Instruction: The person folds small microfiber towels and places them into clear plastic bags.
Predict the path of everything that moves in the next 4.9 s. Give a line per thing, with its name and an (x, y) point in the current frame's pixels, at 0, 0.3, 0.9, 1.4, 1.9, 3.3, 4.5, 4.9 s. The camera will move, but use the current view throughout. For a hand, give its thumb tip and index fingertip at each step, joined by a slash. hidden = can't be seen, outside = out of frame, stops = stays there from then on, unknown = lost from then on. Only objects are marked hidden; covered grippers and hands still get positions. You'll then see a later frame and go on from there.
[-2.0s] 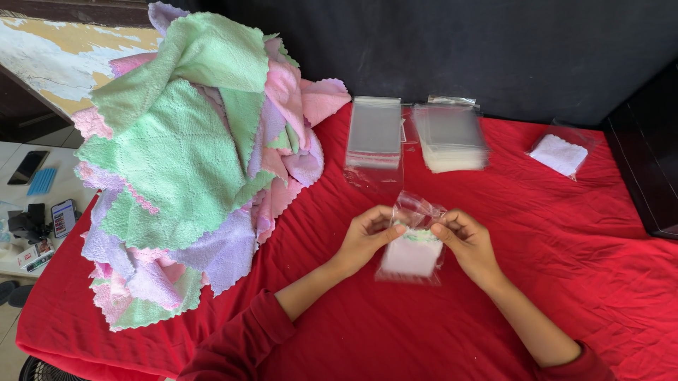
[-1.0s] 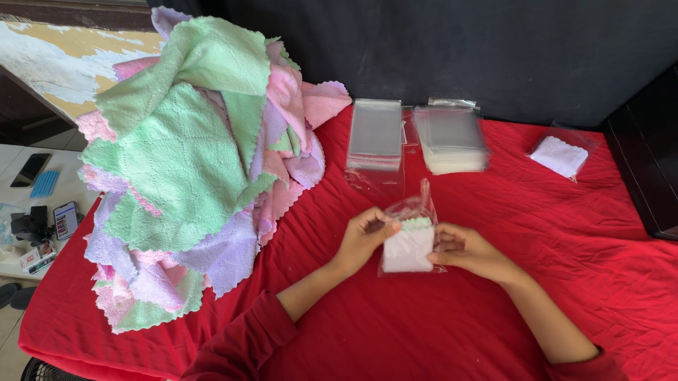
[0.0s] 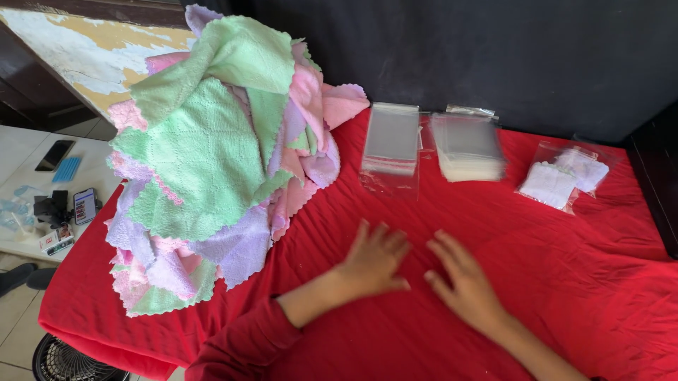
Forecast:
green and lavender microfiber towel: (206, 151) (206, 151) (342, 173) (421, 292) (435, 272) (423, 284) (458, 288) (458, 283)
left hand: (409, 285)/(408, 241) (278, 140)/(267, 127) (337, 198)/(332, 185) (421, 254)/(447, 236) (416, 257)/(412, 247) (418, 298)/(417, 250) (461, 274)/(463, 260) (494, 337)/(485, 327)
right hand: (432, 274)/(433, 243) (408, 297)/(403, 266) (409, 294)/(404, 265) (431, 281)/(420, 276) (462, 249)/(455, 240) (428, 295)/(424, 259) (501, 268)/(502, 259) (487, 284)/(522, 307)

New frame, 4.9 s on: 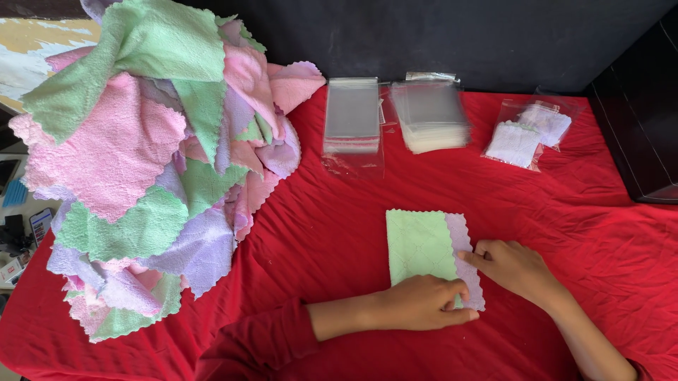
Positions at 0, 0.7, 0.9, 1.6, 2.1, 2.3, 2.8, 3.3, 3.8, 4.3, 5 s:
green and lavender microfiber towel: (432, 257) (410, 263) (406, 261) (402, 267) (412, 258) (407, 257) (392, 267) (395, 274) stops
clear plastic bag: hidden hidden hidden hidden hidden hidden (426, 109) (428, 113) (382, 227) (388, 256) (389, 253)
left hand: (468, 308)/(461, 297) (412, 231)/(408, 227) (407, 221)/(397, 220) (411, 275)/(422, 261) (399, 268)/(398, 247) (392, 244)/(390, 233) (407, 277)/(418, 256) (412, 299)/(425, 266) (370, 216)/(387, 214) (380, 226)/(390, 220) (371, 223)/(360, 209)
right hand: (460, 254)/(495, 273) (418, 274)/(435, 277) (402, 281)/(409, 279) (436, 307)/(419, 294) (433, 249)/(432, 236) (431, 246)/(431, 237) (424, 245)/(415, 241) (459, 141)/(447, 124) (425, 257)/(411, 252) (417, 240)/(412, 232) (413, 253)/(420, 254)

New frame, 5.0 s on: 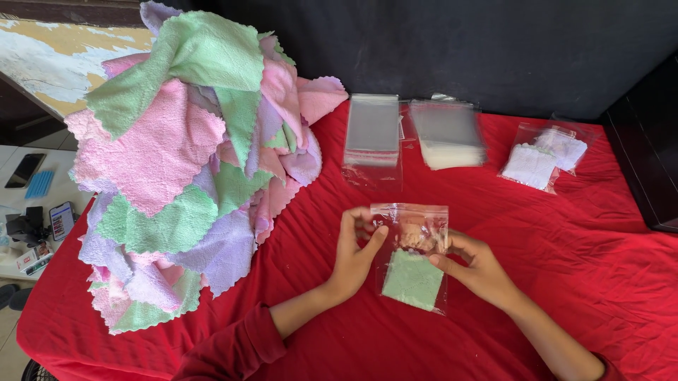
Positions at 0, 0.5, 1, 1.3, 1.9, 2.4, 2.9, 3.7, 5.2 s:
green and lavender microfiber towel: (412, 279) (412, 279) (417, 285) (425, 294) (458, 220) (443, 248) (434, 265) (398, 288) (425, 263)
clear plastic bag: (411, 255) (409, 243) (400, 245) (411, 241) (411, 260) (400, 273) (399, 278) (402, 276) (428, 245)
left hand: (388, 229)/(377, 216) (409, 256)/(417, 237) (390, 226)/(412, 225) (395, 237)/(420, 232) (405, 256)/(418, 231) (407, 255)/(425, 237) (411, 266)/(427, 238) (411, 269)/(436, 243) (404, 267)/(402, 249)
right hand: (428, 261)/(435, 263) (422, 283)/(406, 265) (425, 277)/(429, 267) (431, 295)/(422, 276) (473, 231)/(487, 211) (449, 253)/(450, 231) (431, 263)/(437, 234) (423, 290)/(420, 285) (435, 230)/(439, 234)

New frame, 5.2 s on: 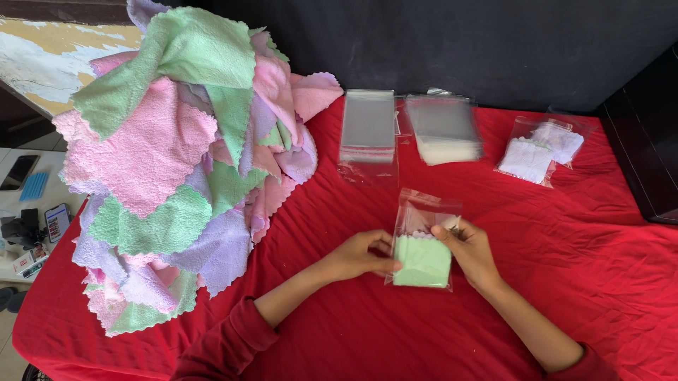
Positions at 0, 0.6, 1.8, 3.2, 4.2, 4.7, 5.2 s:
green and lavender microfiber towel: (422, 260) (408, 261) (503, 151) stops
clear plastic bag: (425, 242) (404, 240) (516, 157) stops
green and pink microfiber towel: (180, 53) (180, 53) (180, 53) (200, 91) (389, 262) (423, 213) (402, 268)
left hand: (401, 264)/(399, 246) (404, 273)/(406, 236) (414, 306)/(423, 270) (198, 156)/(188, 169) (415, 320)/(415, 274) (358, 205)/(366, 192) (357, 298)/(362, 294)
right hand: (432, 226)/(437, 231) (408, 254)/(407, 227) (563, 158)/(585, 152) (407, 272)/(398, 249) (450, 256)/(450, 255) (492, 208)/(491, 204) (472, 289)/(469, 295)

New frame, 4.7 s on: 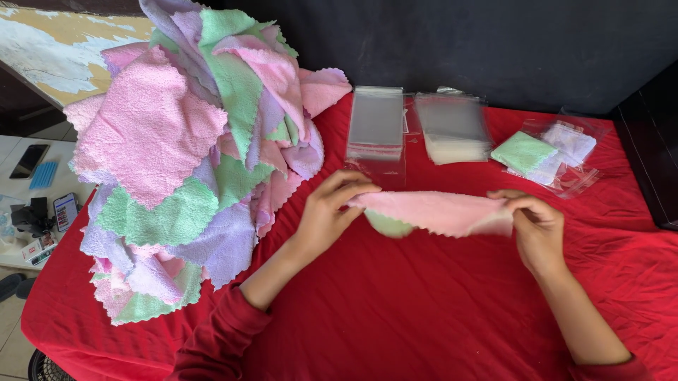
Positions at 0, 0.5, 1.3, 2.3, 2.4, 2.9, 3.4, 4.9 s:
green and pink microfiber towel: (432, 213) (410, 268) (402, 280) (400, 276) (402, 275) (419, 277) (435, 276) (410, 273)
left hand: (368, 203)/(377, 190) (364, 296)/(369, 292) (377, 274)/(374, 236) (364, 252)/(352, 217) (351, 252)/(331, 227) (392, 248)/(380, 229) (423, 273)/(441, 261) (408, 244)/(411, 230)
right hand: (503, 210)/(502, 206) (480, 291)/(477, 297) (433, 271)/(428, 243) (430, 273)/(428, 237) (436, 268)/(434, 237) (438, 267)/(439, 234) (477, 258)/(488, 270) (427, 318)/(403, 299)

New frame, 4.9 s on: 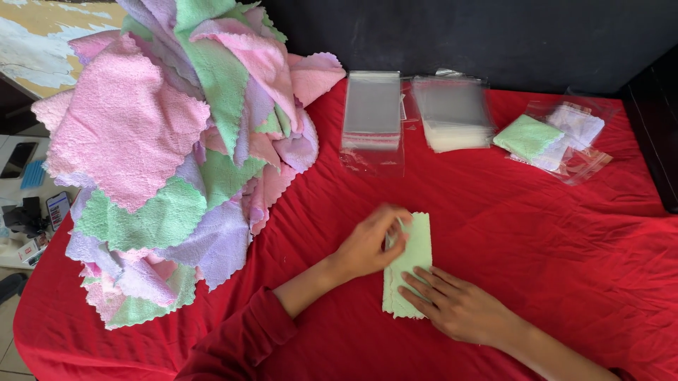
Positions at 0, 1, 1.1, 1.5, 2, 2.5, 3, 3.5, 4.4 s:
green and pink microfiber towel: (409, 265) (413, 236) (411, 237) (411, 237) (409, 244) (409, 244) (409, 244) (409, 244) (482, 203)
clear plastic bag: hidden hidden (451, 108) (451, 110) (385, 223) (397, 225) (418, 213) (392, 207) (405, 238)
left hand: (407, 235)/(410, 220) (415, 247)/(425, 227) (413, 249)/(426, 222) (410, 252)/(424, 234) (372, 191)/(384, 190) (384, 199)/(394, 189) (381, 206)/(368, 203) (384, 202)/(401, 198) (410, 244)/(423, 212)
right hand: (428, 308)/(402, 290) (427, 216)/(426, 203) (437, 190)/(434, 181) (453, 140)/(450, 129) (415, 243)/(411, 213) (417, 230)/(415, 216) (439, 224)/(437, 215) (427, 220)/(422, 208) (493, 212)/(518, 198)

